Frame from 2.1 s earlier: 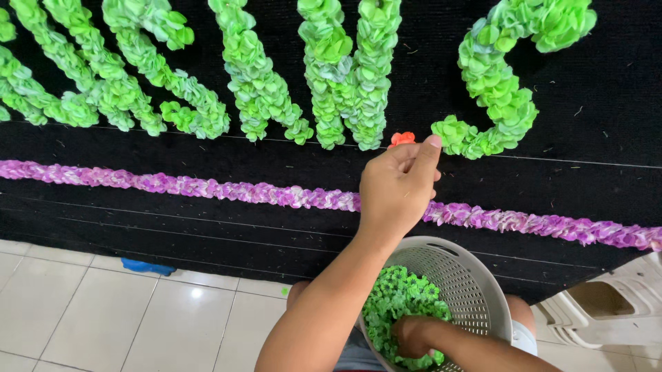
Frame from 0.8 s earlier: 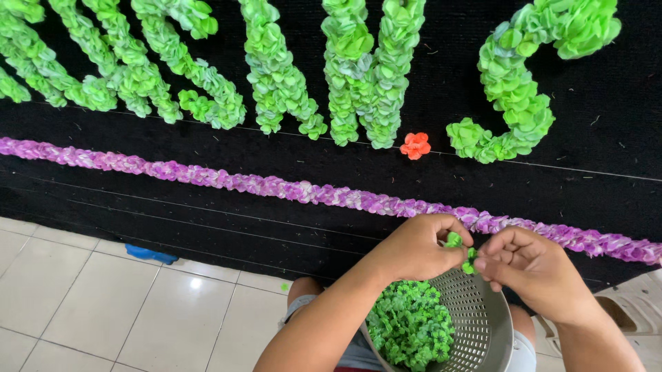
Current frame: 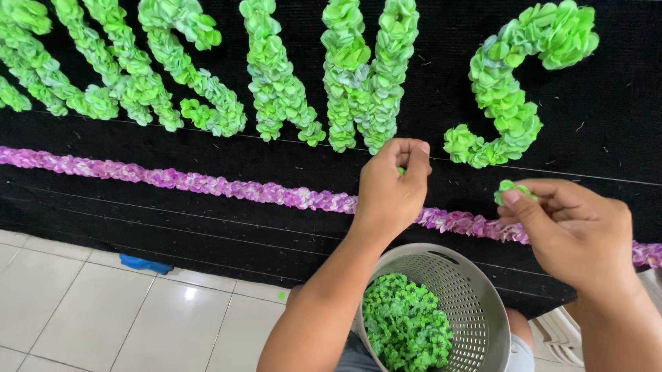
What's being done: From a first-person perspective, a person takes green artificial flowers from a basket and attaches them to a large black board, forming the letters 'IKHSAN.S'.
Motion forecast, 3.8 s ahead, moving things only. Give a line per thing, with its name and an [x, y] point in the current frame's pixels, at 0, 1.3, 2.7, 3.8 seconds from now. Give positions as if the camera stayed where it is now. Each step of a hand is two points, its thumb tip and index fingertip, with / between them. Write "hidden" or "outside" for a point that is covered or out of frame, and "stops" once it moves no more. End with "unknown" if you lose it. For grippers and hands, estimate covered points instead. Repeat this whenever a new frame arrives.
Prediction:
green artificial flower: [510, 192] [533, 154] hidden hidden
green artificial flower: [401, 170] [425, 174] hidden hidden
left hand: [432, 149]/[430, 153] [450, 160]/[457, 165] [431, 368]/[428, 371] [460, 199]/[453, 194]
right hand: [509, 197]/[509, 194] [539, 156]/[548, 152] [417, 208]/[438, 222] [504, 367]/[490, 328]

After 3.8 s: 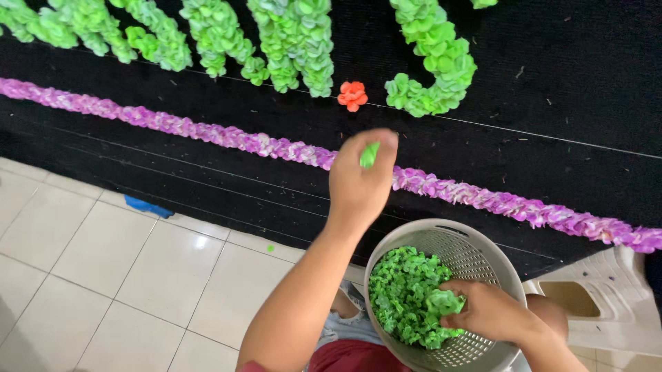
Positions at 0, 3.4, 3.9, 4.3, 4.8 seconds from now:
green artificial flower: [369, 155] [530, 126] stops
green artificial flower: hidden hidden [539, 190] [543, 109] [552, 104]
green artificial flower: hidden hidden [464, 199] [496, 172] [502, 159]
left hand: [394, 147]/[396, 144] [418, 269]/[419, 260] [483, 209]/[487, 219] [505, 185]/[516, 161] [521, 167]/[516, 139]
right hand: [443, 329]/[442, 294] [461, 307]/[438, 288] [544, 196]/[536, 192] [556, 117]/[540, 121] [583, 139]/[582, 154]

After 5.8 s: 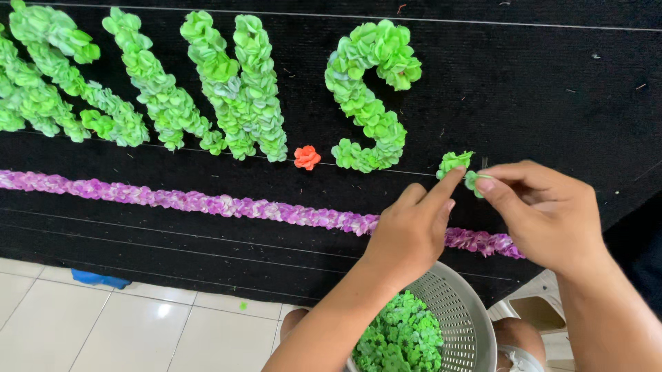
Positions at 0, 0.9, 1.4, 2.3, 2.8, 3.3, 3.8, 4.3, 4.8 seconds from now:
green artificial flower: hidden hidden hidden [440, 285] [458, 149] [464, 141] hidden hidden hidden
pale green artificial flower: hidden hidden hidden [410, 285] [413, 256] [417, 216] [445, 207] [442, 199] [449, 242]
green artificial flower: hidden hidden hidden hidden hidden [466, 214] [474, 157] [475, 127] hidden
left hand: [451, 211]/[460, 177] [450, 246]/[433, 193] [404, 331]/[398, 303] [432, 299]/[434, 292] [442, 221]/[458, 168] [444, 206]/[447, 203] [453, 220]/[467, 148] [466, 198]/[458, 192] [450, 179]/[460, 159]
right hand: [486, 186]/[482, 183] [467, 154]/[482, 164] [389, 365]/[392, 355] [445, 307]/[429, 282] [468, 144]/[471, 148] [479, 216]/[472, 221] [486, 151]/[492, 155] [484, 162]/[486, 157] [458, 219]/[455, 228]

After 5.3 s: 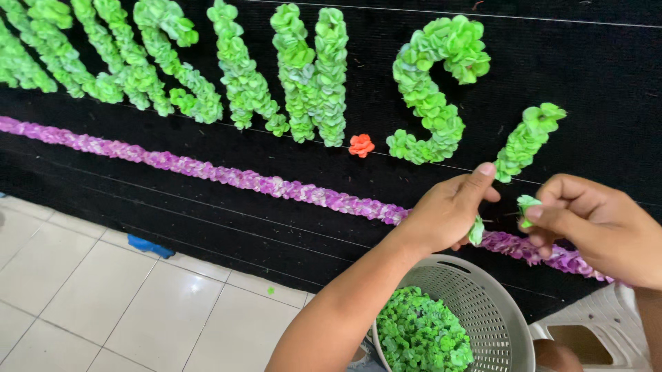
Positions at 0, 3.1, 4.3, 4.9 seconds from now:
green artificial flower: [528, 209] [466, 288] [606, 79] [599, 61]
left hand: [489, 172]/[499, 207] [454, 276]/[462, 290] [538, 165]/[560, 93] [534, 104]/[555, 132]
right hand: [532, 219]/[544, 227] [474, 287]/[481, 253] [599, 86]/[601, 90] [566, 150]/[580, 127]

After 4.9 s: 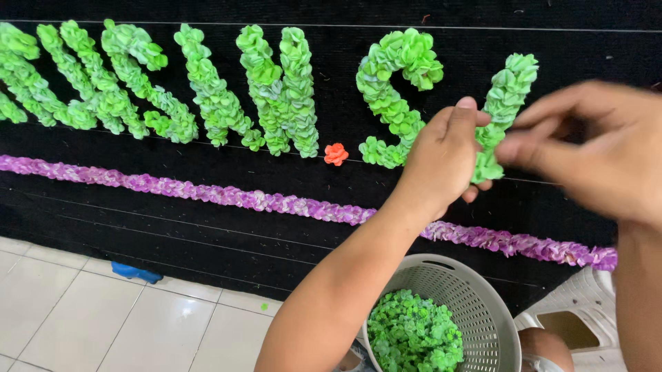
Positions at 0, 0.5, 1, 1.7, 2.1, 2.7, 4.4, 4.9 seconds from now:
green artificial flower: hidden hidden hidden [485, 200] [508, 179] [505, 174] stops
green artificial flower: hidden hidden hidden [462, 212] [476, 228] [522, 149] hidden hidden
left hand: [472, 108]/[496, 132] [498, 144]/[511, 102] [458, 195]/[475, 178] [470, 216]/[475, 182] [475, 232]/[485, 206] [512, 182]/[511, 191] unknown
right hand: [507, 147]/[516, 125] [517, 54]/[531, 50] [521, 53]/[530, 62] [496, 200]/[491, 201] [519, 174]/[517, 176] [525, 151]/[535, 153] unknown

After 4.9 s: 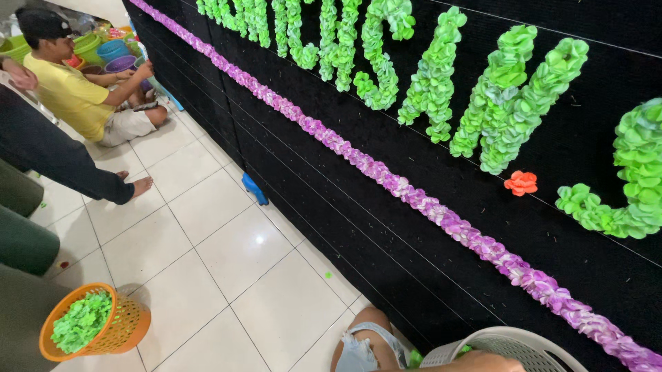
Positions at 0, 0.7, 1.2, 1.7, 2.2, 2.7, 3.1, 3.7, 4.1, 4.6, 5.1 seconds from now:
pale green artificial flower: hidden hidden hidden hidden hidden hidden hidden [599, 363] outside outside outside

